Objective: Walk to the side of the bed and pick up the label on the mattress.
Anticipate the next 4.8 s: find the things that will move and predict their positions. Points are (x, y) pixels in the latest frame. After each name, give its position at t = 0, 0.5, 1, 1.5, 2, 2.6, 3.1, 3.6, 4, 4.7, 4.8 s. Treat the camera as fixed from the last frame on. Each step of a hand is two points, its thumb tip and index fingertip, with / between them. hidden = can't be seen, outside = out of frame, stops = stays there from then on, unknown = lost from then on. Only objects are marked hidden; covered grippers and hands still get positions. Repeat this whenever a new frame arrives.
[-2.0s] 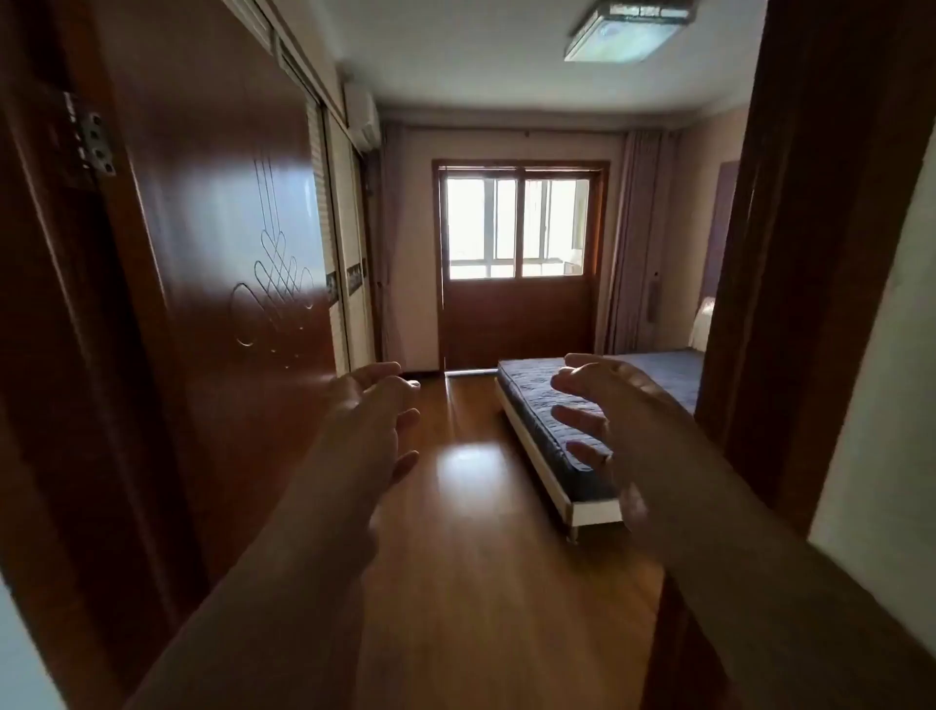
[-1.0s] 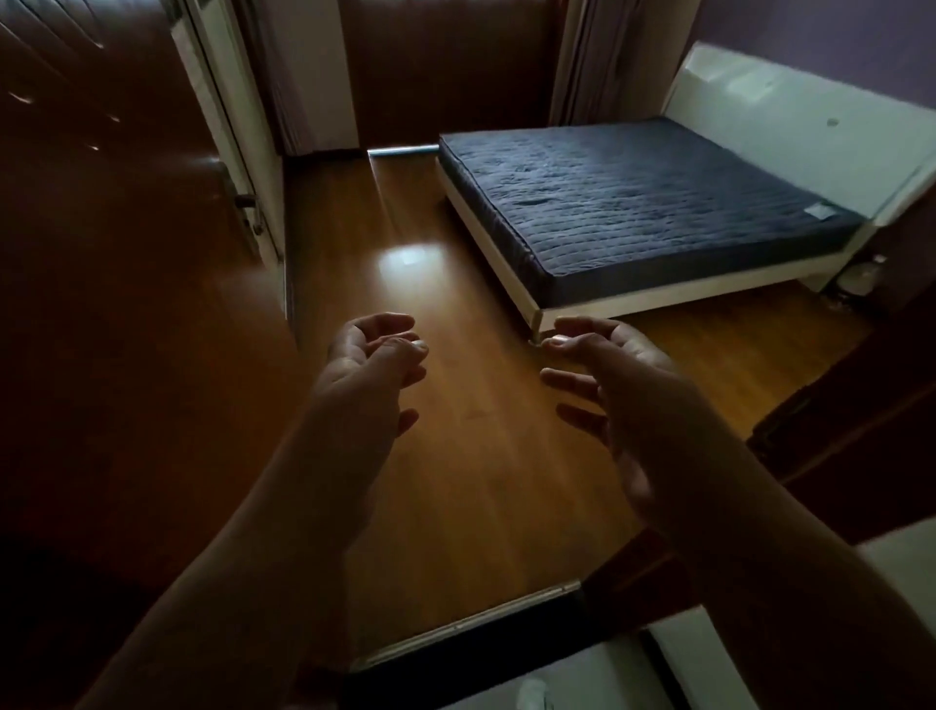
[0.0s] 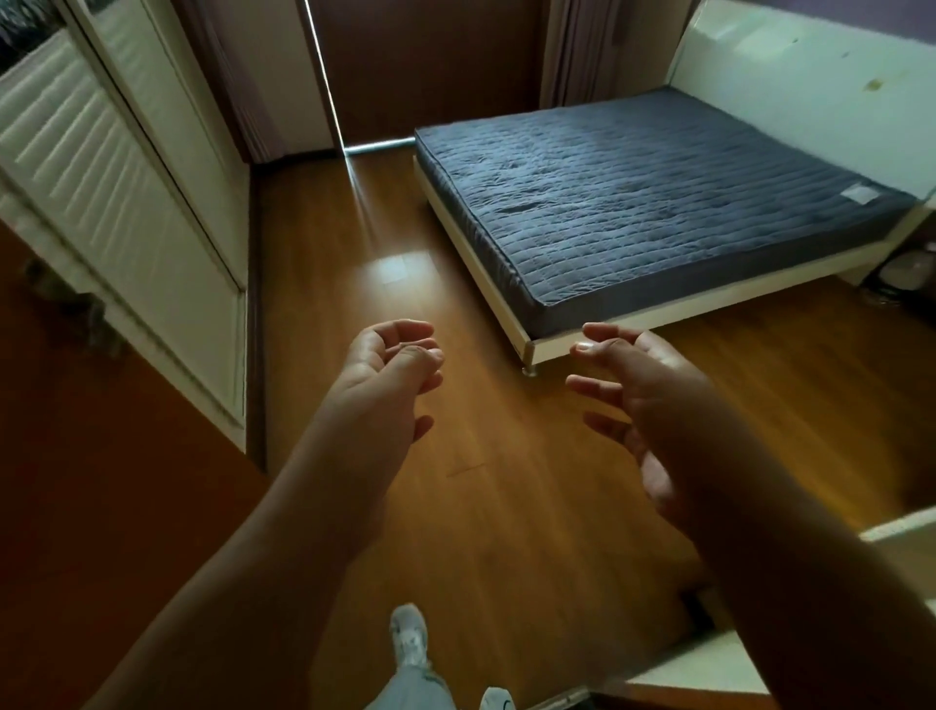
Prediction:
left hand: (430, 348)/(435, 323) (502, 174)/(514, 162) (545, 158)/(556, 150) (660, 128)/(678, 114) (774, 107)/(788, 95) (858, 76)/(875, 65) (869, 91)/(886, 87) outside outside outside outside
right hand: (582, 345)/(581, 328) (644, 209)/(649, 200) (626, 187)/(637, 183) (735, 147)/(740, 145) (847, 135)/(857, 136) (916, 115)/(933, 111) (924, 105)/(930, 108) outside outside outside outside

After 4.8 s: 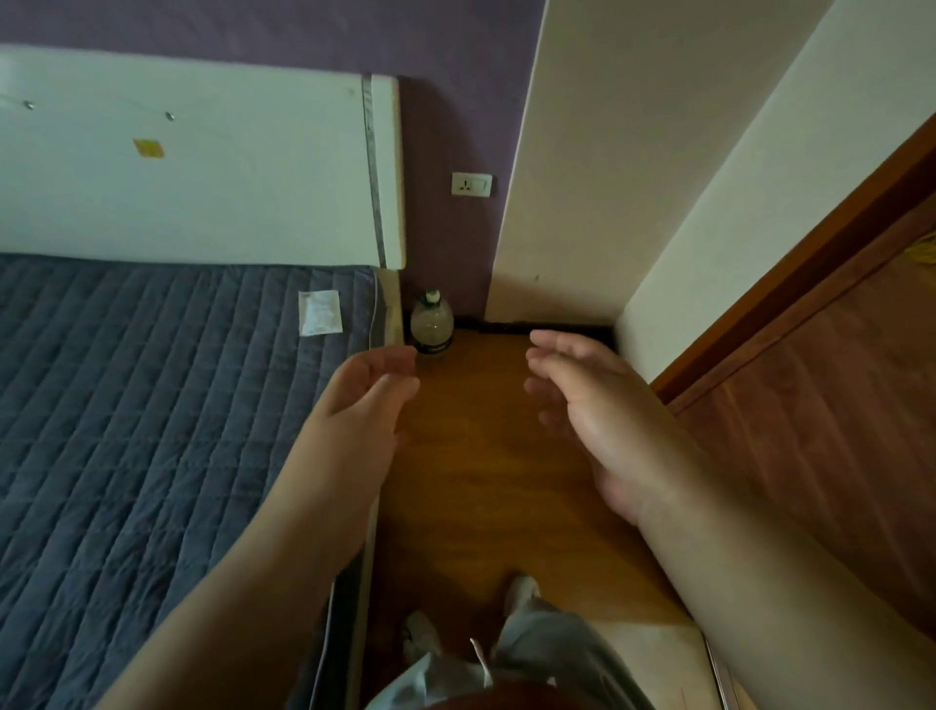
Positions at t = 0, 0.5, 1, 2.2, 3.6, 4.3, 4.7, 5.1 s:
white printed label packet: (319, 312) (319, 312) (319, 312) (319, 312) (311, 310) (187, 157) (112, 17) outside
left hand: (411, 373)/(424, 346) (356, 242)/(361, 226) (320, 187)/(319, 179) (210, 229)/(207, 229) (247, 276)/(245, 276) (196, 163)/(176, 157) (124, 44)/(111, 35) outside
right hand: (535, 349)/(529, 325) (451, 218)/(443, 209) (381, 166)/(372, 165) (259, 223)/(258, 232) (300, 293)/(307, 298) (203, 157)/(192, 150) (109, 15)/(96, 4) outside

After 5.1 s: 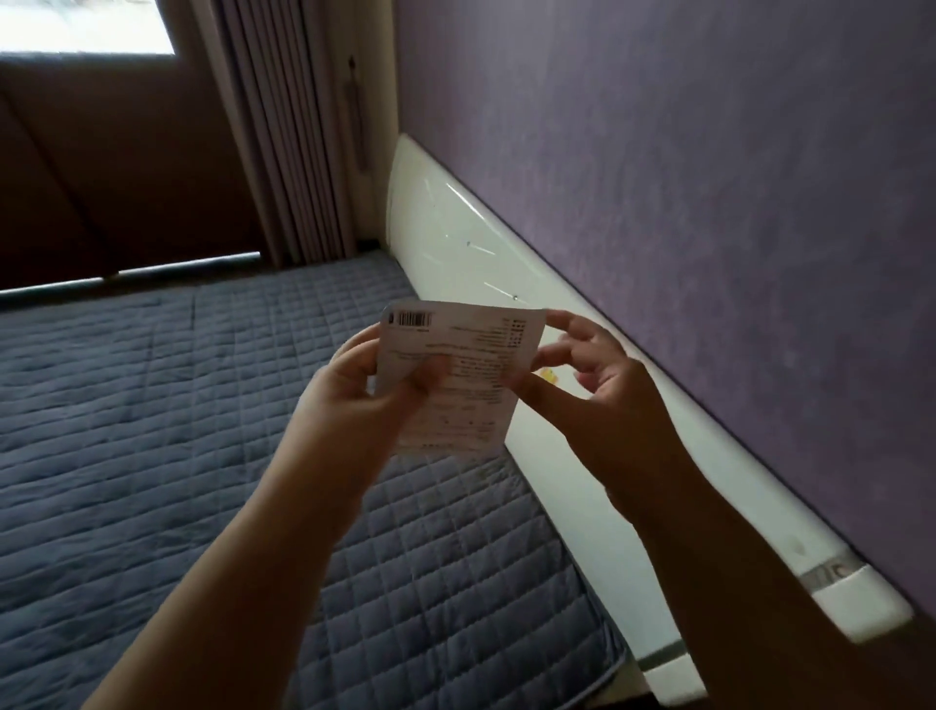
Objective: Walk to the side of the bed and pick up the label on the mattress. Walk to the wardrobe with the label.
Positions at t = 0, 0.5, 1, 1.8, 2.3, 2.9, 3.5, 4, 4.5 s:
white printed label packet: (456, 378) (387, 409) (322, 526) hidden hidden hidden hidden hidden hidden
left hand: (438, 367)/(447, 351) (315, 381)/(307, 351) (166, 577)/(162, 534) unknown
right hand: (508, 370)/(515, 368) (411, 405)/(442, 400) (334, 513)/(358, 498) unknown

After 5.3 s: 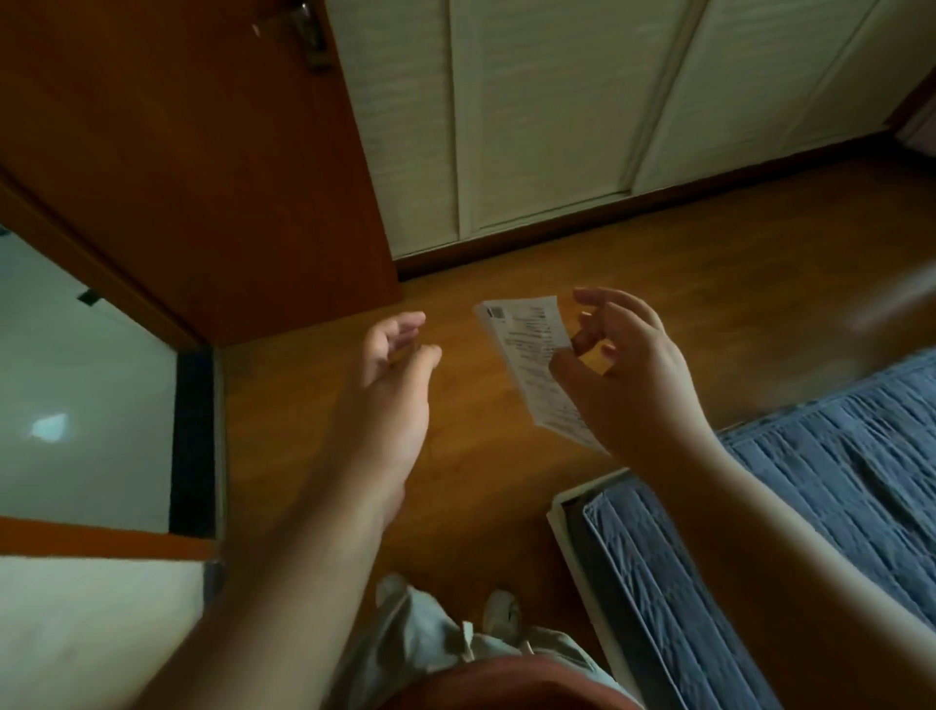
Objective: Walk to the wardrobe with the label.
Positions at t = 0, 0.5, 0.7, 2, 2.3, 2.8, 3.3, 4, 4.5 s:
white printed label packet: (534, 363) (588, 196) (592, 156) (786, 45) (814, 23) outside outside outside outside
left hand: (422, 331)/(416, 304) (524, 162)/(533, 144) (542, 120)/(556, 106) (720, 28)/(736, 16) (769, 7)/(778, 2) outside outside outside outside
right hand: (552, 353)/(569, 356) (606, 196)/(618, 206) (611, 150)/(620, 158) (796, 48)/(804, 50) (830, 24)/(837, 25) outside outside outside outside

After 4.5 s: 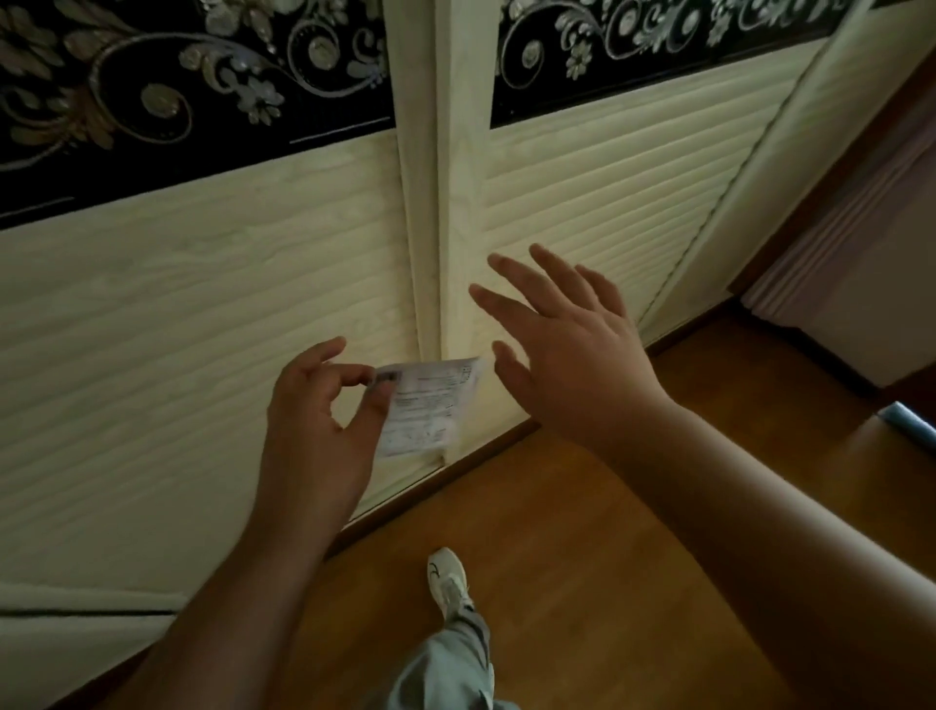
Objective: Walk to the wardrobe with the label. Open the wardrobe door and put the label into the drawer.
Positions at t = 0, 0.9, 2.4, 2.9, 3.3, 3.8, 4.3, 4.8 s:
white printed label packet: (421, 405) (443, 283) (548, 200) (584, 190) (605, 185) (624, 218) (605, 255) (566, 286)
cream sliding wardrobe door with black floral band: (614, 198) (605, 50) (757, 39) (814, 24) (824, 28) stops
left hand: (386, 380)/(377, 377) (418, 249)/(412, 251) (528, 183)/(527, 180) (566, 168)/(560, 163) (591, 161)/(586, 156) (625, 193)/(625, 183) (573, 240)/(593, 276) (562, 289)/(562, 292)
right hand: (497, 343)/(478, 283) (474, 207)/(449, 187) (623, 159)/(621, 135) (673, 124)/(668, 101) (670, 136)/(667, 103) (633, 217)/(620, 214) (634, 240)/(614, 241) (621, 298)/(614, 287)

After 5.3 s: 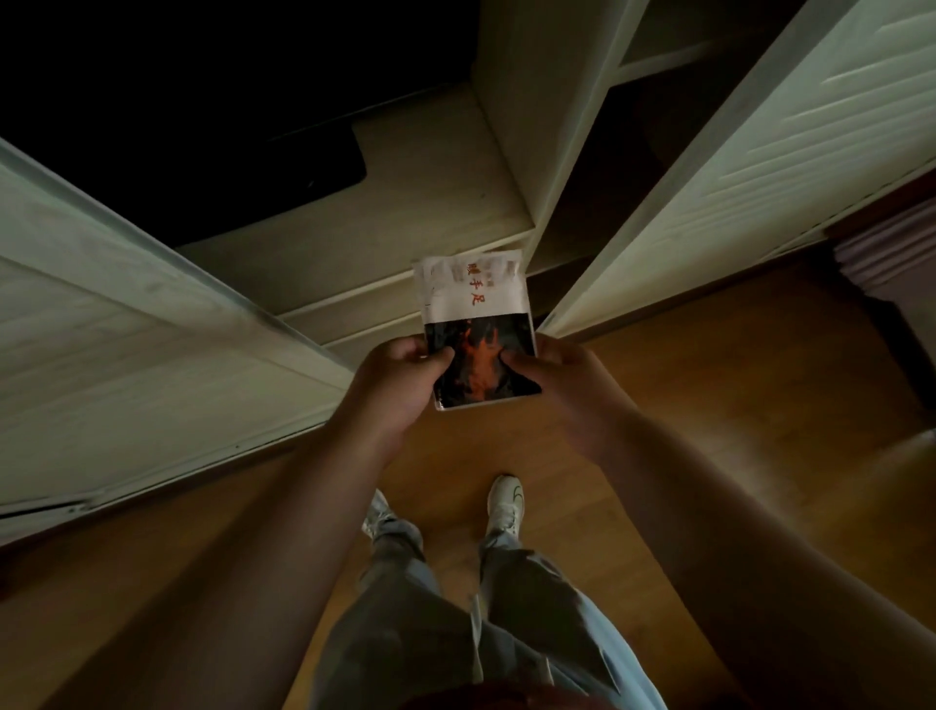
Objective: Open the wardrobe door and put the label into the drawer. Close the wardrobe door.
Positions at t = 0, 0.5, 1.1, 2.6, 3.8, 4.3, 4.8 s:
white printed label packet: (477, 328) (498, 331) (475, 294) (468, 271) hidden hidden hidden
cream sliding wardrobe door with black floral band: (790, 146) (790, 146) (790, 146) (790, 146) (790, 146) outside outside
left hand: (452, 342)/(452, 345) (437, 320)/(431, 292) (420, 307)/(424, 295) (417, 285)/(423, 262) outside outside outside
right hand: (504, 356)/(499, 347) (520, 334)/(520, 335) (491, 296)/(494, 304) (456, 317)/(476, 280) outside unknown

